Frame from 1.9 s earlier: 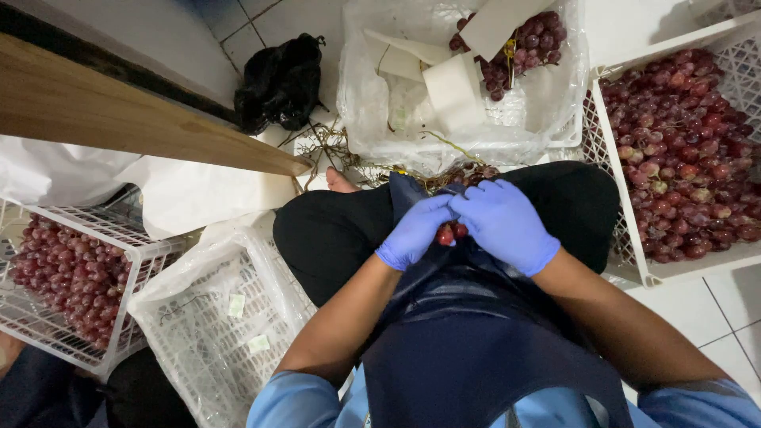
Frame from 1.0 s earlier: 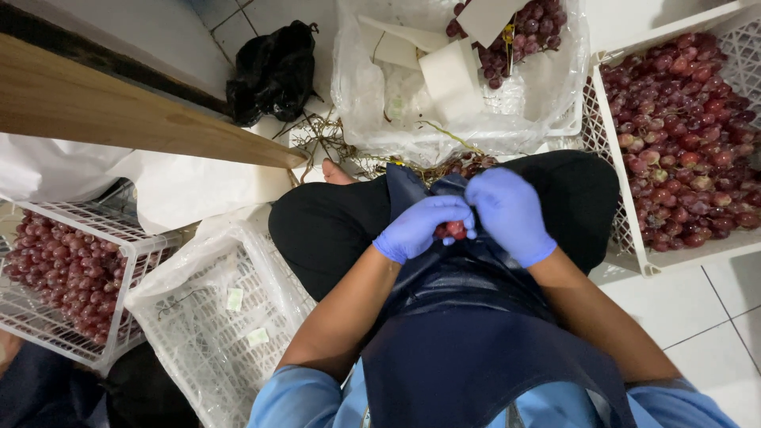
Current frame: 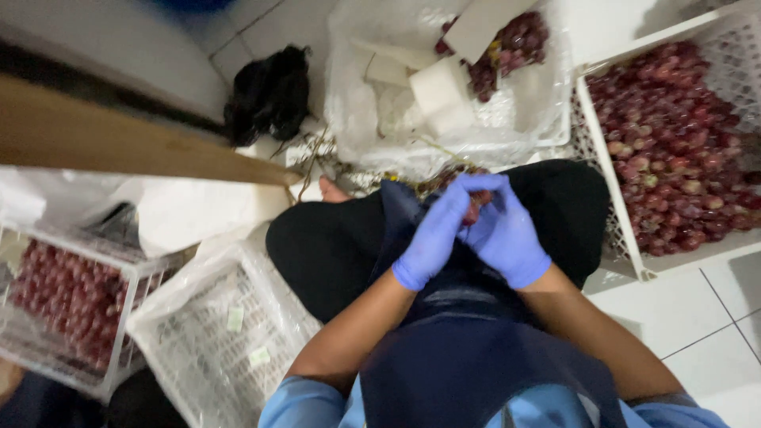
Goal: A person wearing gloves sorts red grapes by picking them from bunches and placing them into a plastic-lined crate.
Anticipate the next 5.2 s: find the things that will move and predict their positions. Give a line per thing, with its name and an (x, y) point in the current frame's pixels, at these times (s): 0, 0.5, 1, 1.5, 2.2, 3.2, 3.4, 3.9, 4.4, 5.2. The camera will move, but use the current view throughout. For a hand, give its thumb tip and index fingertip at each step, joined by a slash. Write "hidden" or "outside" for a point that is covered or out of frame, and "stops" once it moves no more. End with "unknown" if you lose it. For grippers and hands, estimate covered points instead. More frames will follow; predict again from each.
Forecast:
handful of red grapes: (474, 207) (689, 185) hidden hidden hidden hidden hidden hidden hidden hidden
white rectangular paper pad: (483, 24) (483, 24) (495, 6) (349, 123) (298, 164) hidden hidden hidden hidden hidden
white square paper pad: (442, 95) (442, 95) (442, 95) (426, 68) (361, 174) (354, 143) stops
folded white paper sheet: (392, 64) (392, 64) (392, 64) (392, 64) (392, 64) (387, 45) (301, 55) (279, 139) (282, 153) (282, 153)
left hand: (461, 195)/(494, 188) (504, 93)/(511, 49) (455, 24)/(457, 7) (312, 125)/(325, 89) (373, 132)/(376, 102) (380, 95)/(381, 81) (315, 115)/(322, 89) (347, 145)/(334, 143) (361, 156)/(360, 131) (345, 177)/(342, 159)
right hand: (501, 181)/(485, 180) (726, 161)/(707, 154) (535, 110)/(530, 98) (435, 102)/(449, 80) (378, 187)/(366, 176) (440, 111)/(434, 79) (426, 131)/(414, 115) (401, 116)/(399, 115) (419, 171)/(405, 141) (433, 170)/(424, 147)

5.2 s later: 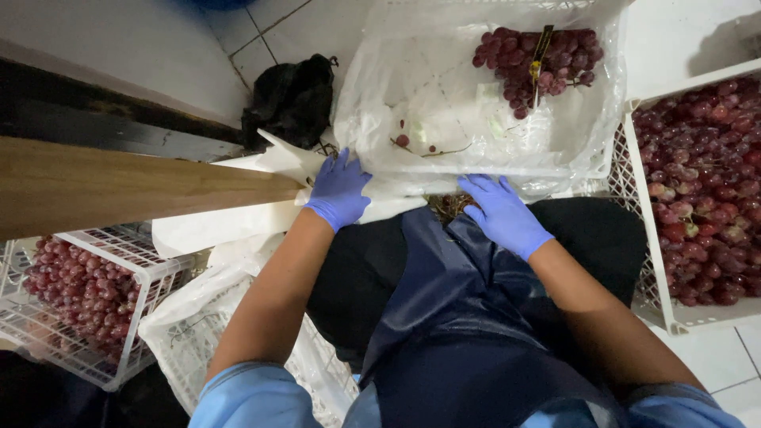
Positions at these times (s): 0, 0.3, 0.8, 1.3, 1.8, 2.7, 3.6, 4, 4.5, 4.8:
bare green grape stem: (442, 152) (442, 152) (438, 144) (466, 316) (466, 316) (466, 316) (459, 261) hidden hidden hidden
single red grape: (402, 140) (402, 140) (427, 148) (451, 155) (459, 215) hidden hidden hidden hidden hidden
black and yellow tag: (539, 57) (539, 57) (539, 57) (539, 57) (539, 57) (539, 57) (541, 64) (481, 126) (356, 202) (356, 202)
left hand: (369, 199)/(367, 177) (382, 142)/(373, 140) (405, 135)/(408, 133) (445, 156)/(454, 137) (447, 205)/(465, 190) (446, 241)/(458, 226) (411, 219)/(411, 221) (330, 210)/(325, 206) (315, 215)/(310, 220) (322, 215)/(320, 214)
right hand: (467, 207)/(459, 179) (470, 140)/(471, 134) (444, 137)/(443, 136) (487, 230)/(485, 226) (469, 226)/(474, 204) (505, 230)/(504, 216) (532, 85)/(543, 80) (478, 129)/(483, 120) (577, 92)/(569, 80) (560, 89)/(564, 87)

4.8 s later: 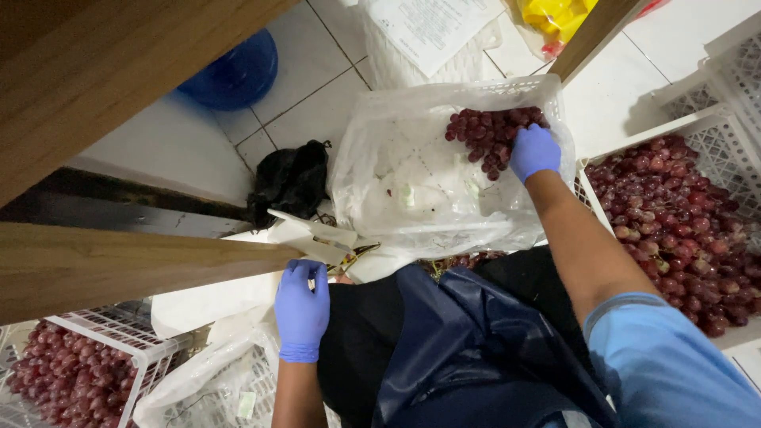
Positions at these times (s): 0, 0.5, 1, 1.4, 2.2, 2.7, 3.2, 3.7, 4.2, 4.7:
large red grape bunch: (492, 133) (488, 136) (480, 203) (460, 210) (451, 208) stops
small red grape cluster: hidden hidden (469, 164) (575, 180) (503, 274) (485, 310) (488, 303) (491, 278) (493, 284) (489, 315)
left hand: (322, 271)/(320, 271) (338, 267)/(334, 262) (476, 217)/(466, 194) (450, 219)/(435, 192) (500, 286)/(503, 272) (484, 285)/(487, 276) (470, 267)/(472, 257) (461, 270)/(460, 257) (499, 292)/(495, 279) (487, 315)/(483, 306)
right hand: (517, 144)/(521, 142) (518, 125)/(509, 130) (473, 170)/(474, 169) (582, 180)/(589, 185) (516, 278)/(525, 276) (489, 307)/(495, 270) (494, 289)/(492, 291) (511, 279)/(497, 265) (509, 288)/(504, 266) (516, 271)/(505, 260)

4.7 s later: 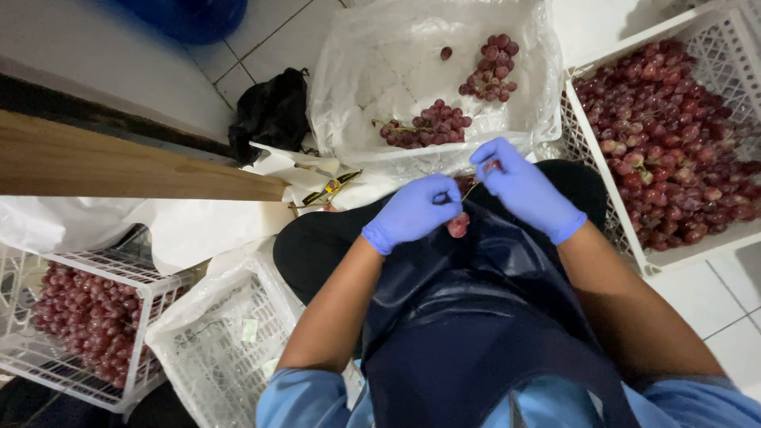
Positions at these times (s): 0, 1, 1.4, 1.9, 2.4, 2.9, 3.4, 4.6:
small red grape cluster: (459, 216) (484, 176) (478, 192) (469, 249) (463, 244) (519, 176) (495, 169) (475, 184)
left hand: (456, 214)/(453, 207) (455, 168)/(468, 171) (474, 182)/(471, 187) (469, 239)/(462, 237) (476, 241)/(475, 241) (495, 187)/(497, 160) (477, 170)/(479, 176) (471, 195)/(466, 195)
right hand: (487, 173)/(476, 164) (492, 172)/(488, 148) (508, 177)/(507, 139) (472, 249)/(474, 239) (486, 231)/(481, 228) (574, 177)/(550, 175) (536, 162)/(518, 138) (480, 193)/(483, 186)

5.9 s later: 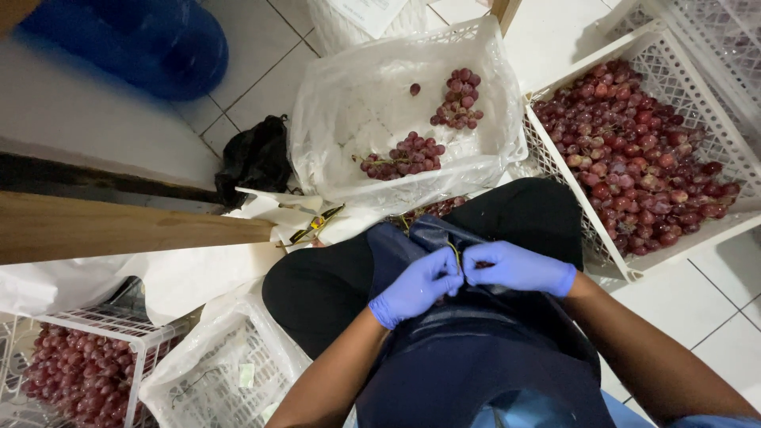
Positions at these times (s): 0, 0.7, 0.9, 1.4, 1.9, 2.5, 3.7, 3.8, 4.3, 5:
small red grape cluster: (459, 262) (440, 219) (438, 219) (445, 213) (446, 237) (422, 245) hidden hidden hidden hidden
left hand: (460, 283)/(453, 281) (430, 188)/(444, 197) (427, 190)/(440, 181) (439, 206)/(429, 206) (438, 239)/(432, 240) (427, 256)/(427, 263) (281, 236)/(269, 233) (277, 234)/(271, 234) (277, 220)/(270, 212) (367, 167)/(359, 162)
right hand: (470, 277)/(475, 282) (527, 186)/(518, 177) (448, 223)/(445, 201) (438, 235)/(441, 212) (442, 245)/(444, 239) (428, 263)/(433, 264) (414, 95)/(408, 94) (407, 94)/(401, 90) (406, 78)/(398, 78) (590, 148)/(598, 118)

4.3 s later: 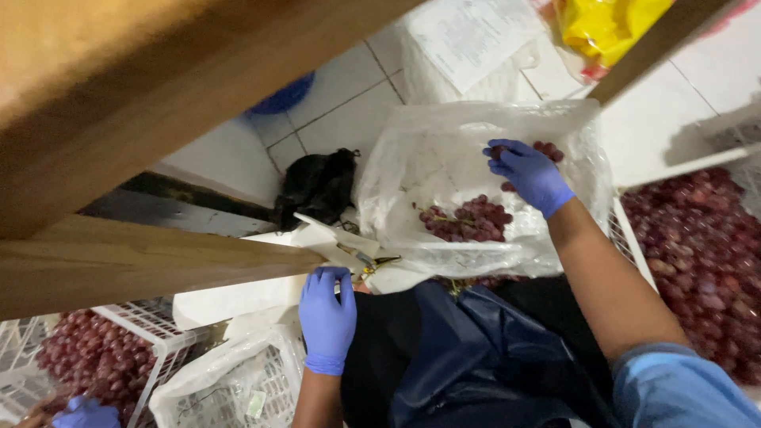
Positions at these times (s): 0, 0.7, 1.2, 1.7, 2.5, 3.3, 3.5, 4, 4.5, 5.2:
large red grape bunch: (467, 220) (467, 220) (476, 227) (476, 220) (488, 240) stops
small red grape sprig: hidden hidden hidden hidden (436, 235) (501, 326) (501, 330) (502, 351) (530, 344) (550, 377)
left hand: (349, 284)/(344, 274) (432, 221)/(425, 214) (443, 217)/(440, 216) (441, 217)/(446, 214) (421, 218)/(421, 219) (490, 310)/(493, 294) (503, 333)/(497, 306) (515, 352)/(518, 321) (531, 360)/(543, 304) (556, 377)/(556, 372)
right hand: (504, 151)/(492, 146) (704, 279)/(722, 251) (515, 250)/(507, 236) (456, 232)/(458, 225) (464, 220)/(461, 214) (521, 311)/(516, 312) (522, 318)/(514, 317) (523, 331)/(524, 325) (664, 335)/(662, 315) (604, 325)/(602, 334)

